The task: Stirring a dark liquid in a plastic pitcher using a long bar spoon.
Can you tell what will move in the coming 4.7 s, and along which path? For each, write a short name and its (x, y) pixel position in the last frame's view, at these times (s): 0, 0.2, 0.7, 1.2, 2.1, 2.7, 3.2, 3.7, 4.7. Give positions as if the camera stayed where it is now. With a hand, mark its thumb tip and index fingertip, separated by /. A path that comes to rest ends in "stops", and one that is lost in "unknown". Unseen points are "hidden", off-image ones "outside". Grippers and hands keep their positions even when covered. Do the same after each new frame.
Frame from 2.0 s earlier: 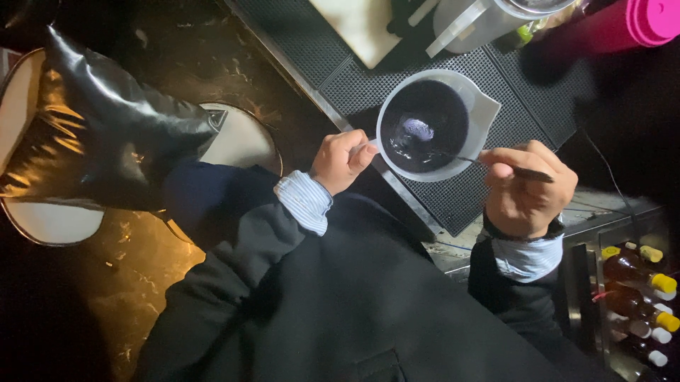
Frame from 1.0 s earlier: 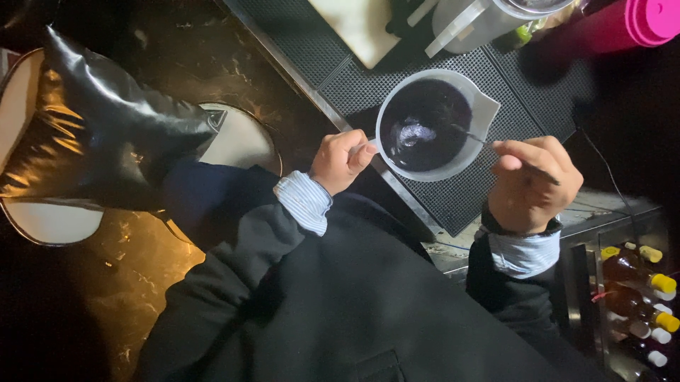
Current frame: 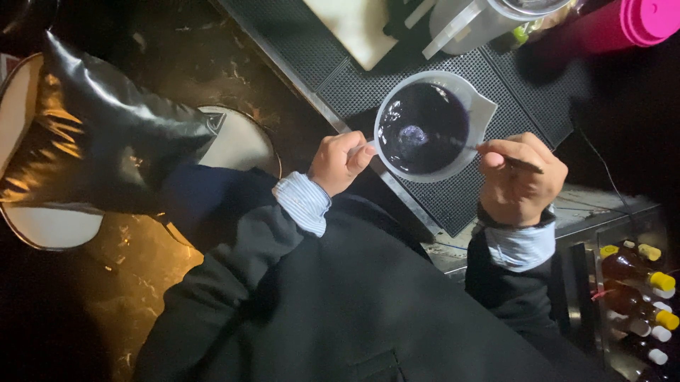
long metal bar spoon with fork end: (476, 149) (464, 156) (459, 142) (470, 153) (482, 148) (475, 151) (515, 143) (511, 144) (503, 147)
right hand: (488, 153)/(487, 148) (480, 158)/(473, 154) (467, 148)/(465, 143) (498, 137)/(482, 140) (589, 151)/(549, 144) (569, 143)/(541, 164) outside/(664, 219) unknown

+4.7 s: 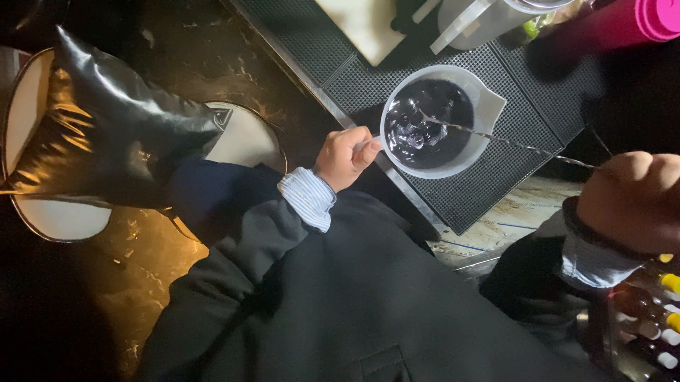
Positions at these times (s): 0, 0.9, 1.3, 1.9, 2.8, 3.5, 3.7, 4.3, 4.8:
long metal bar spoon with fork end: (512, 143) (515, 147) (514, 146) (518, 141) (522, 137) (523, 140) (515, 137) (490, 140) (479, 124)
right hand: outside/(676, 225) outside outside outside outside outside outside/(677, 212) (580, 163)/(557, 180) (473, 125)/(477, 117)

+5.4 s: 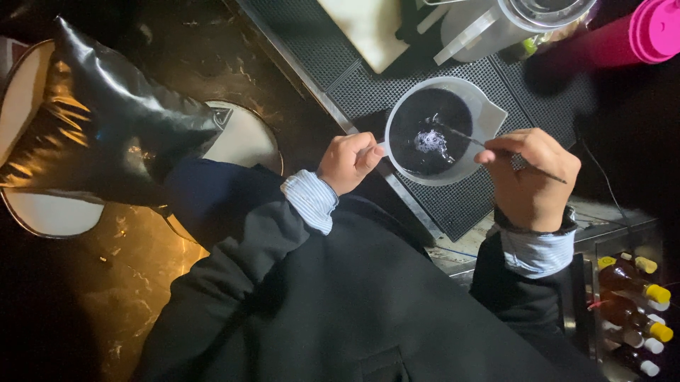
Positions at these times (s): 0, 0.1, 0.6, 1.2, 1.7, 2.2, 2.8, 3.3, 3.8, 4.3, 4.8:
long metal bar spoon with fork end: (480, 144) (484, 138) (503, 146) (485, 154) (477, 158) (487, 145) (485, 146) (476, 159) (476, 156) (477, 154) (480, 151)
right hand: (475, 150)/(490, 148) (487, 137)/(498, 142) (517, 148)/(515, 154) (494, 156)/(491, 158) (482, 151)/(487, 161) (494, 147)/(494, 151) (492, 150)/(491, 152) (484, 153)/(484, 161) (483, 149)/(482, 160) (481, 155)/(483, 161) (485, 157)/(484, 159)

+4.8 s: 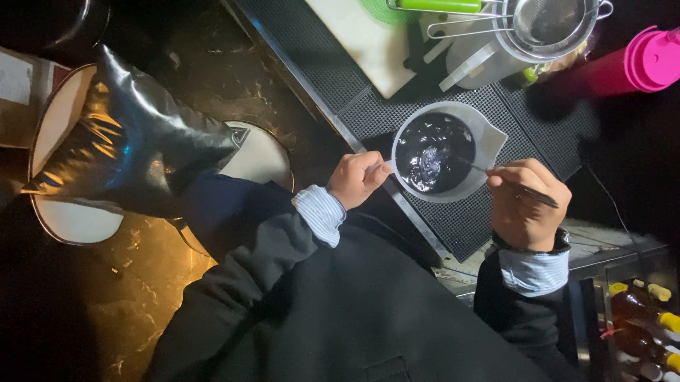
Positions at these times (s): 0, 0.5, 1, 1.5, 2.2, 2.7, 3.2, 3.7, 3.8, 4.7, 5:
right hand: (488, 175)/(487, 177) (492, 174)/(490, 176) (497, 170)/(497, 178) (492, 172)/(495, 175) (488, 176)/(487, 179) (490, 172)/(494, 176) (499, 177)/(499, 176) (495, 182)/(490, 181) (501, 182)/(496, 178) (499, 179)/(497, 178) (494, 180)/(493, 179)

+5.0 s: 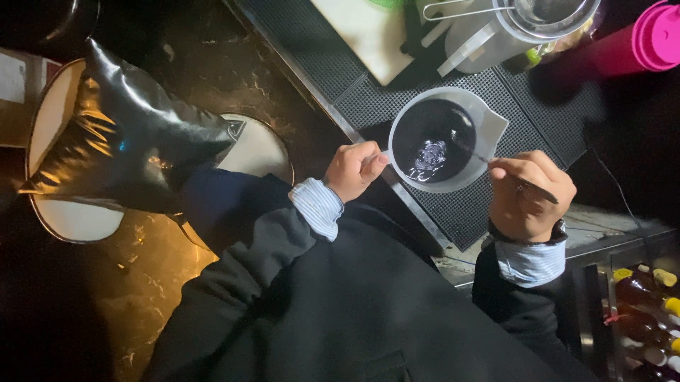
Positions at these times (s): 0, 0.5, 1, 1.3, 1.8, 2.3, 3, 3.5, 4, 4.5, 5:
long metal bar spoon with fork end: (487, 161) (480, 156) (482, 163) (482, 167) (479, 165) (485, 157) (484, 166) (494, 169) (502, 162) (462, 160) (477, 171)
left hand: (386, 160)/(372, 166) (385, 160)/(372, 166) (385, 159)/(371, 166) (386, 160)/(373, 166) (385, 160)/(374, 166) (386, 160)/(373, 165) (389, 182)/(371, 166) (392, 173)/(373, 164) stops
right hand: (494, 170)/(493, 168) (485, 160)/(485, 161) (492, 166)/(489, 166) (494, 165)/(490, 167) (485, 169)/(489, 169) (493, 164)/(494, 163) (498, 161)/(515, 136) (537, 174)/(567, 183) (574, 157)/(609, 145) (472, 146)/(470, 141) (492, 161)/(479, 162)

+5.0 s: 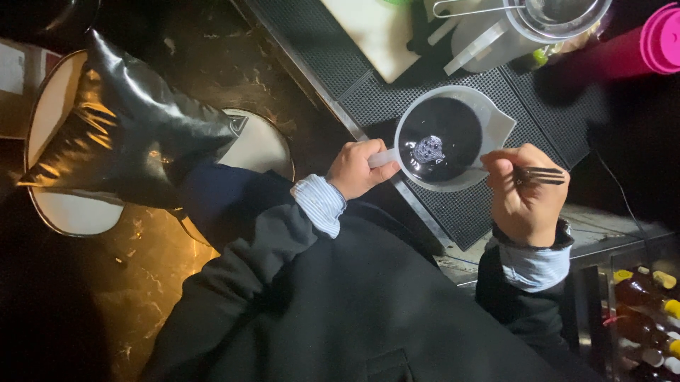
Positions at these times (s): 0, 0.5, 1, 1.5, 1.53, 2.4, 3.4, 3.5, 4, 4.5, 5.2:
long metal bar spoon with fork end: (484, 170) (488, 155) (478, 165) (493, 168) (492, 167) (495, 154) (483, 165) (484, 157) (476, 166) (482, 166) (489, 172)
right hand: (500, 160)/(486, 161) (503, 163)/(491, 161) (495, 167)/(482, 164) (509, 163)/(498, 168) (508, 162)/(499, 169) (506, 161)/(499, 162) (493, 166)/(486, 171) (493, 158)/(491, 169) (486, 166)/(483, 170) (492, 161)/(493, 175) (509, 166)/(500, 174)

